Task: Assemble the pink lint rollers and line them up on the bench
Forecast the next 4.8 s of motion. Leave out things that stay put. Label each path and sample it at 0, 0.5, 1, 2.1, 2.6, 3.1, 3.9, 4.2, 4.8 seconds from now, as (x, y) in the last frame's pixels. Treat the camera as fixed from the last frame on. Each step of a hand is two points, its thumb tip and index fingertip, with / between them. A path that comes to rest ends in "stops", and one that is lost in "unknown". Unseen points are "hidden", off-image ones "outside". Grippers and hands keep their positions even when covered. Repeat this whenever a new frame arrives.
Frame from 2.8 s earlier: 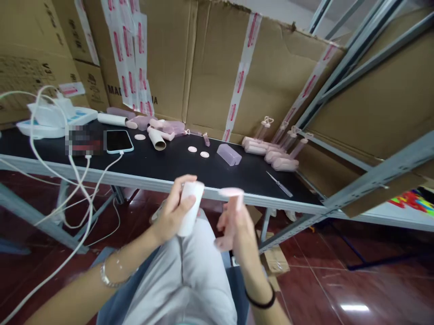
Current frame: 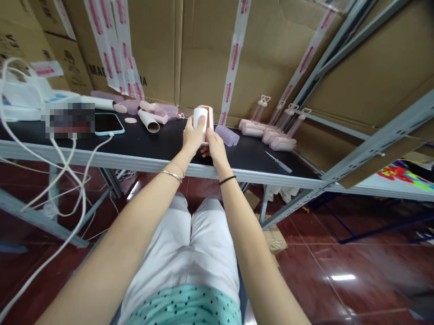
white lint roll: (200, 120) (196, 121) (197, 117) (195, 122) (194, 126) (193, 130) (197, 134) (198, 134) (205, 133)
pink roller frame: (210, 122) (207, 124) (209, 120) (205, 123) (203, 126) (201, 128) (199, 134) (194, 131) (197, 134)
translucent purple roller cover: (228, 136) (228, 136) (228, 136) (228, 136) (222, 134) (215, 121) (207, 131) stops
left hand: (203, 117)/(200, 119) (198, 115)/(202, 127) (197, 114)/(202, 124) (191, 115)/(201, 127) unknown
right hand: (208, 129)/(205, 139) (202, 136)/(204, 137) (204, 133)/(207, 138) (200, 136)/(201, 142) (224, 144)/(232, 136) (218, 136)/(219, 133) (209, 146)/(206, 141) stops

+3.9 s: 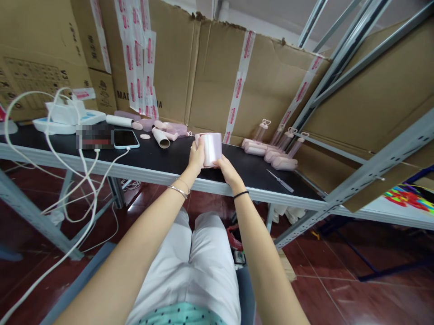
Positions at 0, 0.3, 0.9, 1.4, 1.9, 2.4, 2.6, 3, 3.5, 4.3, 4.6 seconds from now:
white lint roll: (203, 150) (205, 150) (211, 150) (244, 150) (243, 149) (241, 145) (234, 146) (236, 146) (237, 146) (231, 145) (232, 145)
pink roller frame: (205, 150) (202, 147) (204, 150) (239, 149) (239, 148) (237, 144) (228, 144) (231, 145) (231, 145) (226, 144) (226, 144)
translucent purple roller cover: (213, 148) (213, 148) (214, 149) (247, 150) (247, 149) (245, 146) (237, 146) (239, 146) (240, 146) (234, 145) (235, 145)
pink roller handle with loop: hidden hidden hidden (209, 140) (209, 135) (209, 128) (205, 129) (209, 132) (211, 131) (206, 132) (205, 131)
left hand: (201, 136)/(203, 142) (200, 137)/(203, 143) (197, 135)/(205, 138) (210, 152)/(207, 141) (214, 150)/(214, 147) (225, 136)/(223, 132) (220, 127)/(217, 132) (222, 130)/(216, 129) (227, 133)/(217, 132) (225, 131)/(212, 133) (224, 130)/(211, 133)
right hand: (214, 162)/(212, 157) (213, 162)/(212, 158) (212, 160)/(214, 156) (252, 155)/(243, 155) (251, 154)/(242, 154) (247, 152)/(238, 153) (240, 152)/(234, 153) (243, 152)/(234, 153) (243, 152)/(234, 152) (235, 149)/(228, 152) (234, 149)/(229, 152)

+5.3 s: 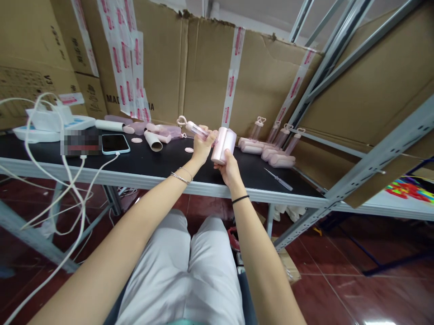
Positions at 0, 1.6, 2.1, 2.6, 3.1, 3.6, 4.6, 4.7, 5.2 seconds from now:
pink roller frame: (218, 144) (251, 143) stops
pink roller handle with loop: (198, 129) (255, 129) stops
white lint roll: (153, 142) (153, 142) (153, 142) (188, 143) (221, 145) (222, 144) (219, 140) (220, 140) (213, 140)
round pink end cap: (189, 150) (189, 150) (189, 150) (189, 150) (189, 150) (189, 150) (203, 141) (201, 140) (199, 141)
left hand: (218, 131)/(206, 134) (184, 154)/(186, 146) (172, 147)/(173, 143) unknown
right hand: (225, 149)/(219, 151) (245, 152)/(246, 144) (232, 149)/(229, 148) (200, 155)/(199, 155) (220, 138)/(219, 141) (221, 138)/(221, 141) (219, 136)/(220, 137) (220, 136)/(222, 136) (211, 138)/(216, 137)

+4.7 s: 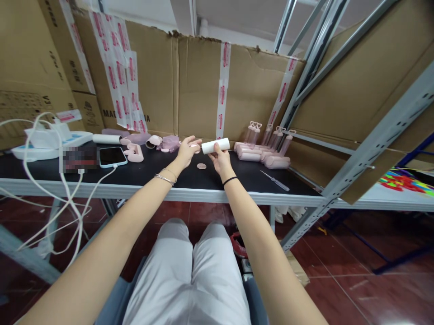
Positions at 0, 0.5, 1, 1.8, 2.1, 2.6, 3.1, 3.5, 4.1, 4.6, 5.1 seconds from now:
white lint roll: (216, 146) (208, 146) (211, 145) (217, 144) (214, 144) (218, 148) (208, 153) (208, 154) (207, 153) (210, 161) (212, 159)
round pink end cap: (201, 166) (201, 166) (201, 166) (201, 166) (201, 166) (201, 157) (201, 147) (205, 149) (207, 146) (212, 148) (212, 147)
pink roller frame: (134, 153) (134, 153) (134, 153) (134, 153) (134, 153) (134, 153) (134, 153) (134, 153) (134, 153) (134, 153) (166, 129)
left hand: (199, 148)/(196, 137) (190, 136)/(201, 137) (199, 139)/(202, 139) (203, 140)/(205, 139) (209, 147)/(203, 137) (206, 170)/(204, 156) (199, 156)/(204, 142) (201, 154)/(206, 139) (200, 152)/(203, 133) (171, 149)/(166, 140) (169, 143)/(164, 137)
right hand: (214, 143)/(217, 143) (206, 146)/(211, 144) (209, 145)/(213, 143) (219, 140)/(215, 142) (215, 140)/(213, 141) (213, 145)/(218, 143) (206, 161)/(209, 150) (204, 160)/(208, 151) (203, 157)/(206, 143) (206, 153)/(209, 147) (205, 156)/(214, 144)

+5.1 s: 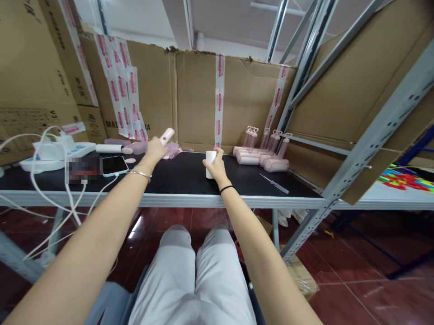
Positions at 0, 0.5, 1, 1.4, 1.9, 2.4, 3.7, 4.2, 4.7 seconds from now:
white lint roll: (211, 164) (215, 159) (217, 159) (214, 160) (218, 159) (221, 160) (215, 161) (208, 162) (210, 164)
round pink end cap: (211, 153) (218, 148) (221, 150) (217, 150) (223, 149) (228, 149) (220, 150) hidden hidden
pink roller frame: (166, 137) (209, 149) (208, 152) (208, 153) (212, 150) (214, 152) (209, 154) (203, 157) (207, 159)
left hand: (170, 150)/(165, 145) (209, 155)/(210, 157) (209, 159)/(210, 154) (207, 162)/(207, 158) (212, 157)/(210, 153) (212, 169)/(217, 167) (204, 153)/(203, 167) (198, 156)/(202, 167) (211, 168)/(202, 166)
right hand: (205, 161)/(213, 149) (209, 155)/(222, 146) (213, 154)/(221, 145) (209, 155)/(219, 144) (217, 152)/(225, 144) (222, 150)/(230, 145) (213, 151)/(218, 146) (210, 150)/(214, 148) (216, 153)/(218, 153)

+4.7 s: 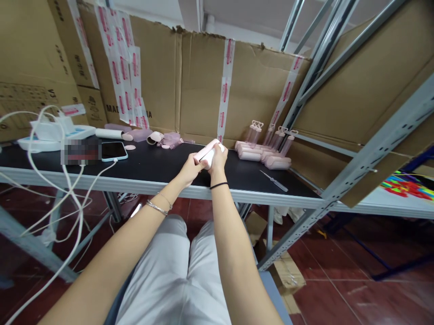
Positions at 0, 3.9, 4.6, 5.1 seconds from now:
white lint roll: (210, 156) (211, 143) (207, 142) (203, 144)
pink roller frame: (207, 150) (219, 142) (212, 142) (212, 142)
translucent purple roller cover: (172, 139) hidden (196, 143) (193, 143)
right hand: (217, 144)/(219, 145) (214, 143)/(210, 147) (203, 148)/(205, 149) (204, 149)/(205, 147)

